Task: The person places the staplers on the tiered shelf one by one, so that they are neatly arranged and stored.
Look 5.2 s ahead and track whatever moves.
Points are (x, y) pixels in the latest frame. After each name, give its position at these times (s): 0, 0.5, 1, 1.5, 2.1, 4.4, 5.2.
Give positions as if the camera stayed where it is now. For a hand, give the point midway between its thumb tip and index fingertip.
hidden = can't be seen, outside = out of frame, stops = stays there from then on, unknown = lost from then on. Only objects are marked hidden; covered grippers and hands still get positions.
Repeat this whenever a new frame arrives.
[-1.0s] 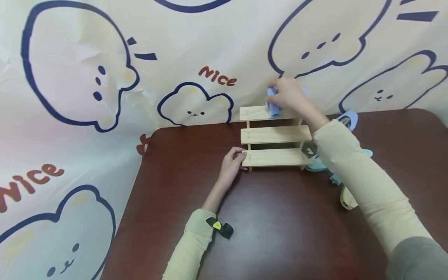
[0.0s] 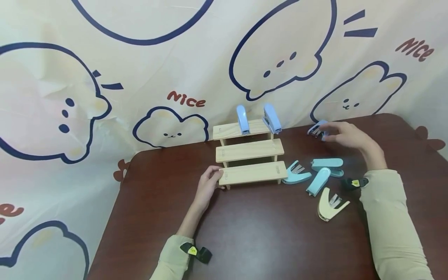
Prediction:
light blue stapler: (318, 129) (324, 132) (320, 140) (324, 141) (317, 140) (299, 92) (252, 108)
right hand: (317, 133) (326, 135) (320, 143) (325, 143) (314, 137) (304, 86) (253, 101)

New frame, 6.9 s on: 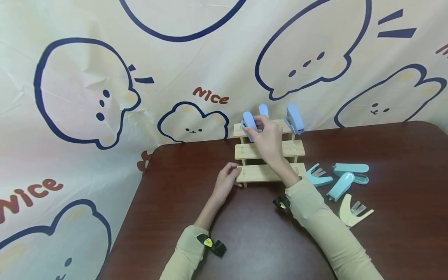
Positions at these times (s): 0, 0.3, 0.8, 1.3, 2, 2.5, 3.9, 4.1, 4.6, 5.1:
light blue stapler: (249, 124) (249, 124) (245, 120) stops
right hand: (243, 124) (243, 122) (239, 119) stops

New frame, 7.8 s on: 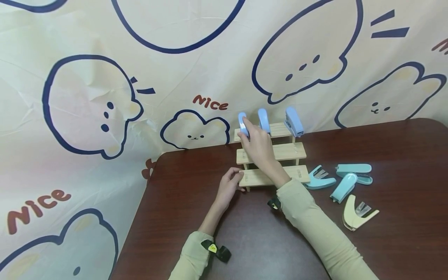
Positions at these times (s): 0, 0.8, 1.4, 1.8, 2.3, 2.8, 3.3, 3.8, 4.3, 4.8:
right hand: (236, 125) (236, 125) (241, 129) (268, 130) (286, 145) (294, 156) (301, 174) (310, 172) (314, 169) (318, 166)

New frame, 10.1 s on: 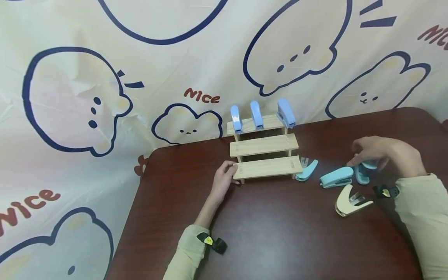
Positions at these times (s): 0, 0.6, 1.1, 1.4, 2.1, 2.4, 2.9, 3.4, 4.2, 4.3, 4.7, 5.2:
teal stapler: (346, 151) (352, 140) (345, 137) (337, 125) (351, 115) (351, 111) (331, 104) (319, 110) (313, 115) (313, 115) stops

